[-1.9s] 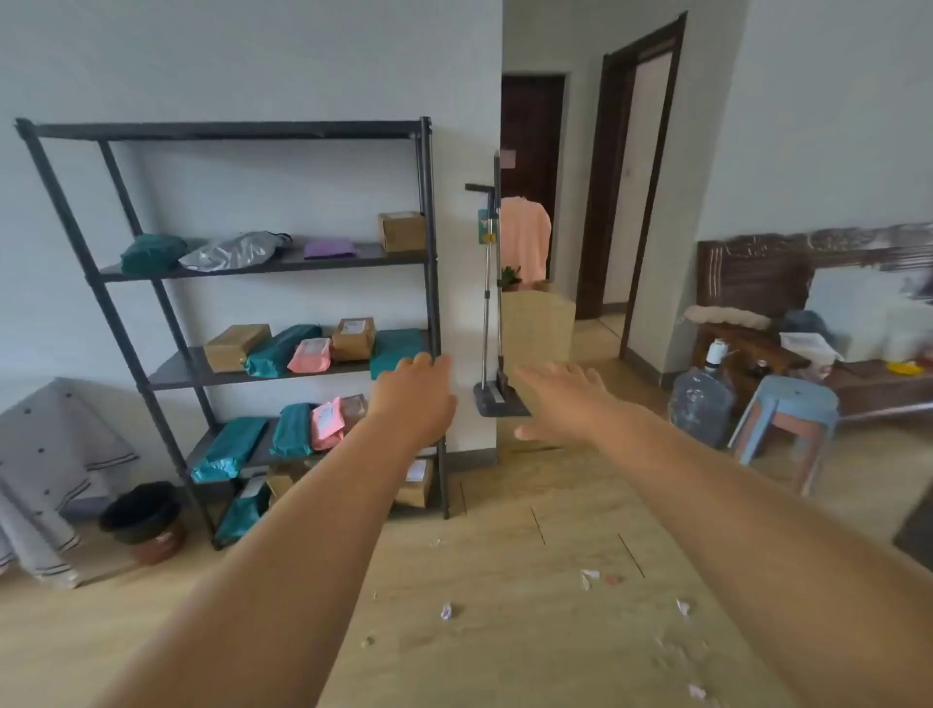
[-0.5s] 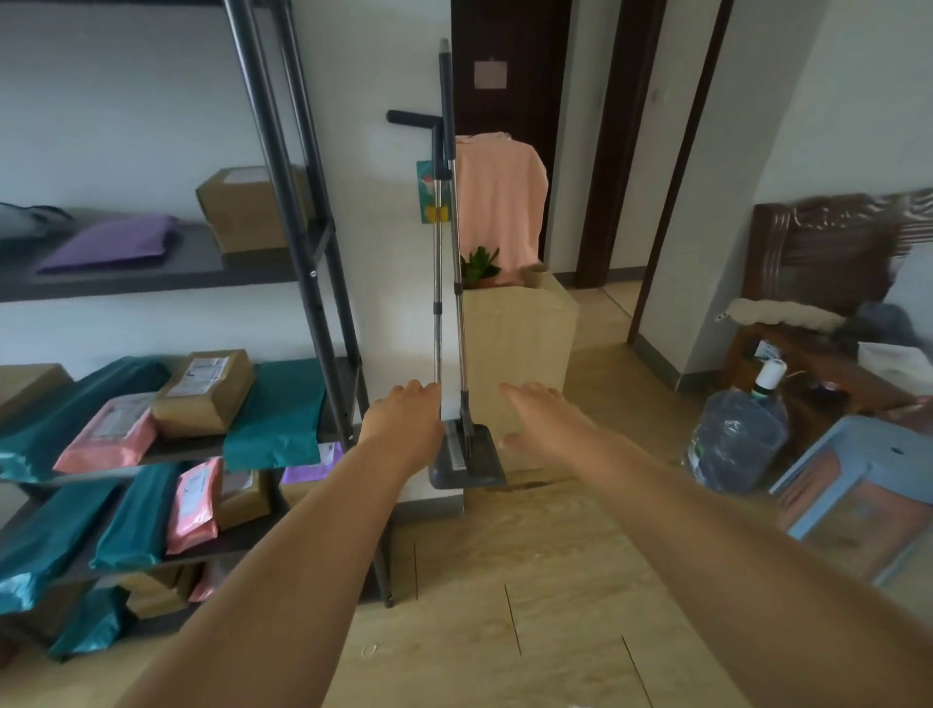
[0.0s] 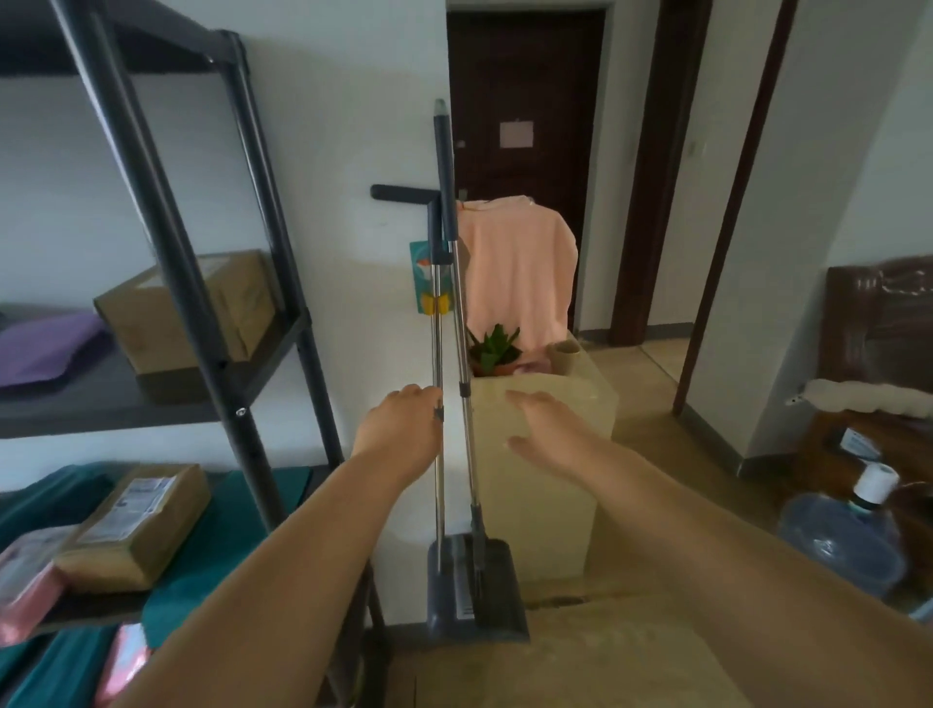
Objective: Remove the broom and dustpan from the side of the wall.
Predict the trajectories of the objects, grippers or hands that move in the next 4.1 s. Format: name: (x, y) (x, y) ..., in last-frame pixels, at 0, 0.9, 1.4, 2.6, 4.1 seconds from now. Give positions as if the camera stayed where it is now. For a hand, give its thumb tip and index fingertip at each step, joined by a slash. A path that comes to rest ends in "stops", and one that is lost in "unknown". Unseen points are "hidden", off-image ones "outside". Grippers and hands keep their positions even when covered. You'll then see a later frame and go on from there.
gray broom with metal pole: (464, 372) (461, 329) (474, 331) (490, 354) (490, 612)
long-handled black dustpan: (440, 453) (442, 394) (444, 394) (444, 423) (421, 602)
left hand: (436, 411)/(442, 390) (436, 280)/(431, 283) (439, 279)/(432, 281) (443, 283)/(437, 285) (424, 521)/(418, 517)
right hand: (507, 439)/(504, 386) (454, 298)/(458, 290) (461, 310)/(464, 308) (479, 335)/(480, 333) (477, 589)/(470, 588)

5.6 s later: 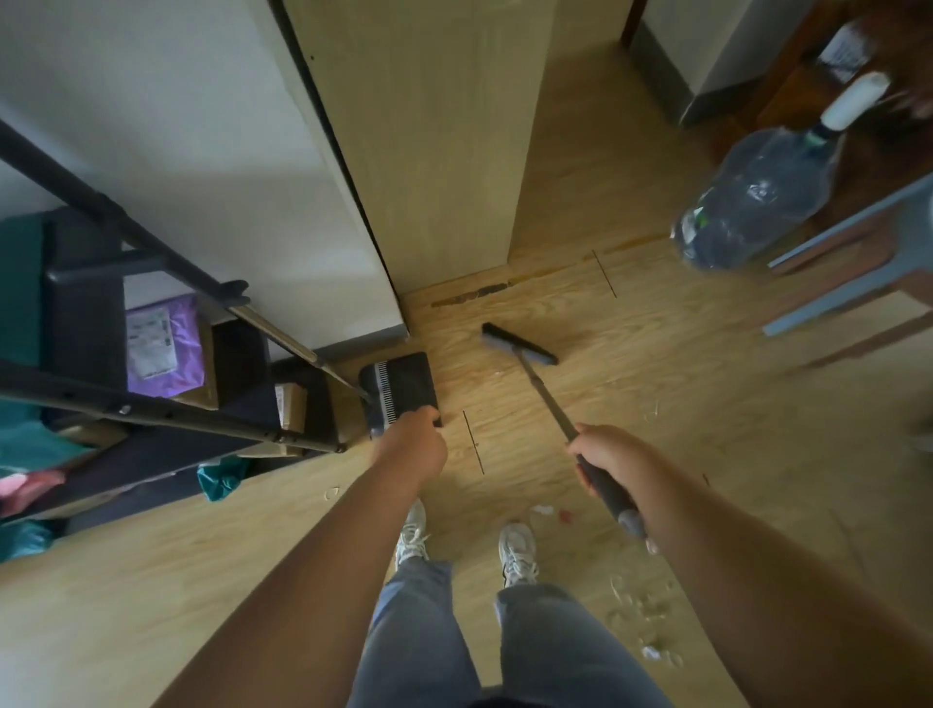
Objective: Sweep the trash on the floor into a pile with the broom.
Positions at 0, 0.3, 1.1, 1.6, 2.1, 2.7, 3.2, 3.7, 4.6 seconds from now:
gray broom with metal pole: (557, 413) (572, 439) (592, 704) (829, 679) (843, 651) outside outside outside outside
crumpled white paper ball: (652, 547) (652, 547) (652, 547) (652, 547) (652, 547) (652, 547) (652, 547) outside outside
left hand: (430, 432)/(436, 407) (459, 485)/(464, 453) (484, 674)/(498, 625) outside/(662, 667) outside/(684, 687) outside outside outside outside
right hand: (573, 448)/(570, 432) (588, 471)/(585, 447) outside outside (863, 707)/(835, 698) outside outside outside outside

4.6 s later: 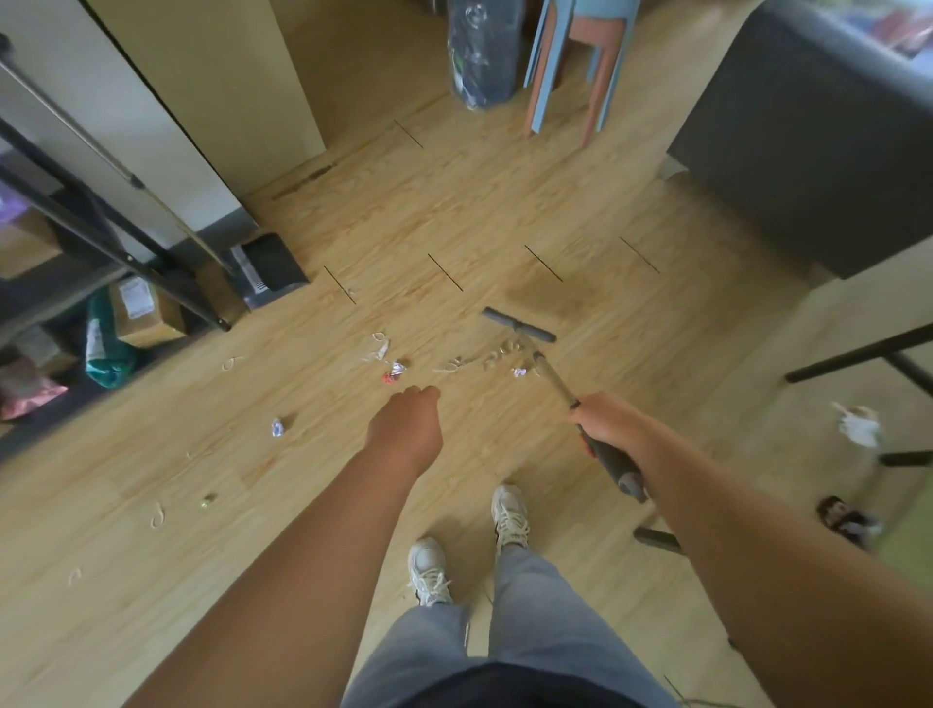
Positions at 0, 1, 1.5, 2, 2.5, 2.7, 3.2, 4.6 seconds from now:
gray broom with metal pole: (560, 387) (395, 456) (401, 370) (367, 343) (351, 254) (335, 210) (326, 236) (302, 447)
crumpled white paper ball: (397, 369) (317, 395) (317, 380) (317, 380) hidden hidden hidden (289, 418)
left hand: (421, 413)/(430, 390) (294, 479)/(318, 438) (256, 444)/(267, 413) (281, 385)/(284, 361) (284, 340)/(289, 316) (275, 329)/(277, 303) (241, 323)/(247, 305) (206, 561)/(207, 526)
right hand: (575, 416)/(573, 425) (426, 470)/(431, 487) (424, 389)/(422, 401) (392, 356)/(394, 362) (370, 269)/(371, 278) (353, 231)/(352, 237) (342, 249)/(341, 261) (335, 456)/(338, 468)

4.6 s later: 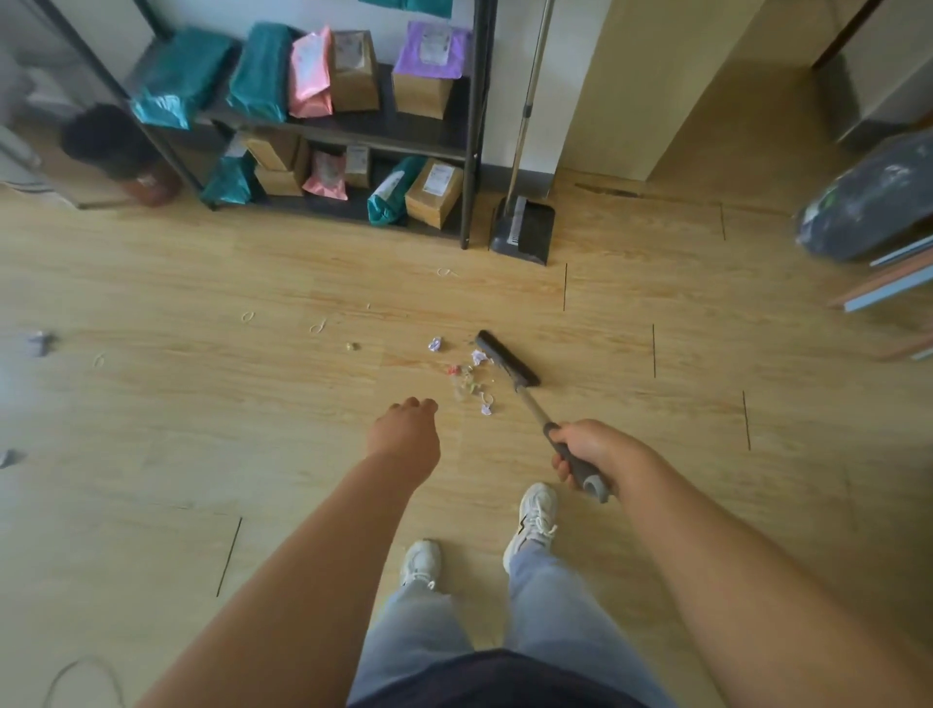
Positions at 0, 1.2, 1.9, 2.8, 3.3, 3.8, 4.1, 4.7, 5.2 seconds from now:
gray broom with metal pole: (536, 409) (465, 475) (413, 424) (444, 436) (463, 518) (341, 641) (332, 703) outside outside
crumpled blue-white paper ball: (436, 343) (337, 414) (333, 374) stops
crumpled white paper ball: (478, 356) (408, 398) hidden hidden hidden hidden hidden hidden hidden
crumpled white paper ball: (487, 407) (432, 408) (313, 420) stops
small red scrap: (453, 369) (394, 446) hidden hidden hidden (331, 424) stops
left hand: (420, 422)/(430, 397) (354, 497)/(368, 458) (279, 480)/(299, 447) (306, 465)/(335, 437) (279, 463)/(320, 446) (256, 541)/(299, 529) (217, 606)/(263, 584) outside/(169, 677) (6, 670)/(73, 639)
right hand: (551, 437)/(550, 450) (473, 493)/(472, 504) (430, 446)/(428, 449) (459, 467)/(457, 452) (451, 557)/(449, 554) (333, 695)/(325, 698) outside outside outside

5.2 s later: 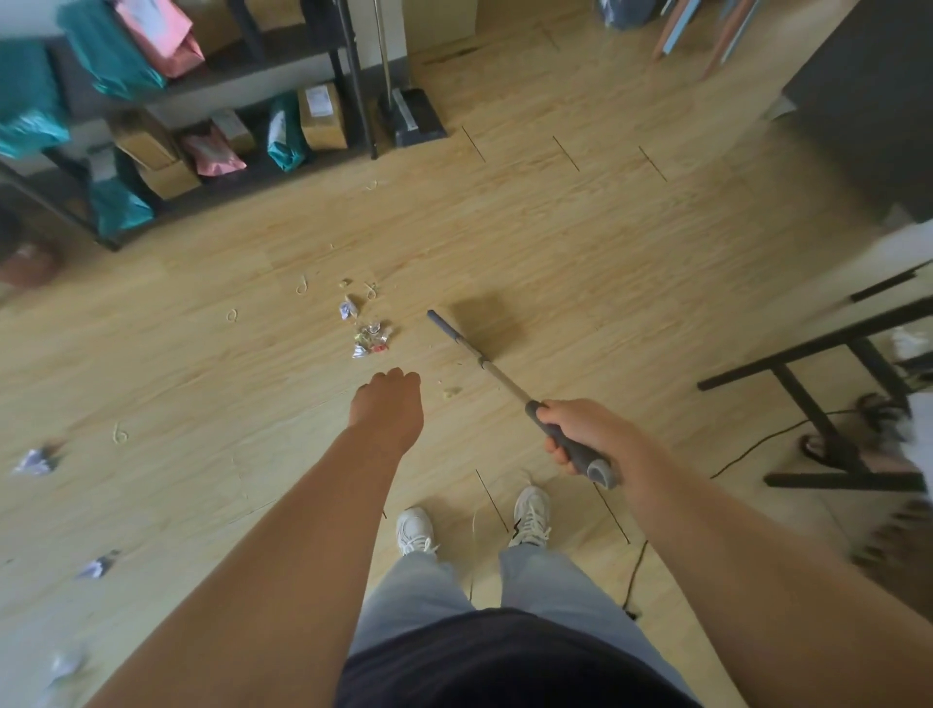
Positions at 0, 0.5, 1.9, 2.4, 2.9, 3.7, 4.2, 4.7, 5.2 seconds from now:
gray broom with metal pole: (512, 387) (476, 419) (394, 269) (392, 184) (356, 150) (372, 40) (326, 64) (264, 167) (300, 201)
crumpled blue-white paper ball: (347, 308) (347, 308) (317, 244) (300, 344) stops
left hand: (396, 395)/(412, 377) (336, 403)/(357, 382) (285, 319)/(300, 302) (309, 251)/(317, 242) (259, 199)/(271, 194) (266, 106)/(275, 104) (271, 133)/(273, 129) (229, 237)/(231, 229) (201, 324)/(207, 311)
right hand: (540, 413)/(535, 420) (480, 438)/(478, 440) (407, 287)/(408, 292) (412, 191)/(413, 204) (366, 163)/(366, 174) (383, 48)/(384, 64) (343, 84)/(346, 82) (290, 168)/(297, 175) (319, 215)/(320, 215)

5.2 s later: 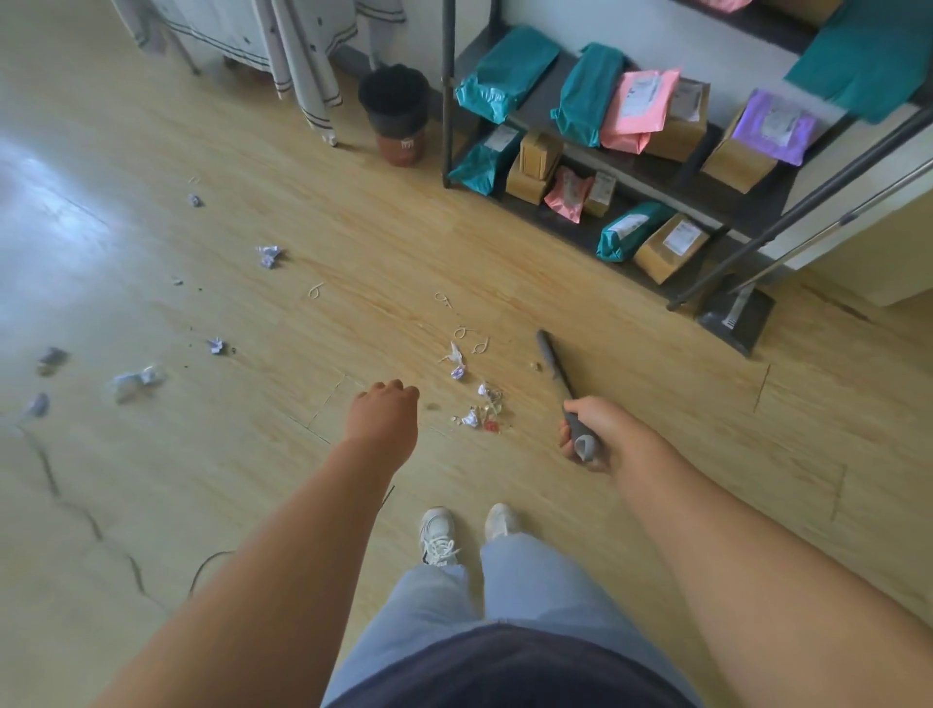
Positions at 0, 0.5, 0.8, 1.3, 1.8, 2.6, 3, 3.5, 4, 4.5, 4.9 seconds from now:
gray broom with metal pole: (564, 391) (517, 391) (531, 398) (426, 440) (345, 401) (262, 421) (280, 383) (437, 317) (376, 275) (294, 258) (116, 385)
crumpled blue-white paper ball: (458, 371) (458, 371) (458, 371) (458, 371) (277, 369) (360, 327) stops
crumpled white paper ball: (472, 418) (472, 418) (472, 418) (472, 418) (472, 418) (219, 451) (316, 363) stops
small red scrap: (491, 426) (491, 426) (491, 426) (439, 423) (295, 415) (326, 348) (331, 336) stops
left hand: (392, 408)/(410, 389) (408, 446)/(425, 424) (389, 443)/(406, 421) (283, 460)/(309, 440) (225, 476)/(259, 452) (183, 486)/(220, 459) (160, 464)/(198, 440) (256, 368)/(284, 354) (280, 333)/(303, 320) (202, 379)/(222, 359) (63, 493)/(89, 461)
right hand: (564, 414)/(564, 419) (544, 409)/(539, 423) (541, 410)/(526, 401) (421, 460)/(415, 449) (373, 414)/(362, 421) (284, 423)/(264, 409) (310, 388)/(301, 391) (442, 330)/(437, 332) (383, 290)/(382, 291) (291, 294)/(298, 293) (158, 413)/(152, 407)

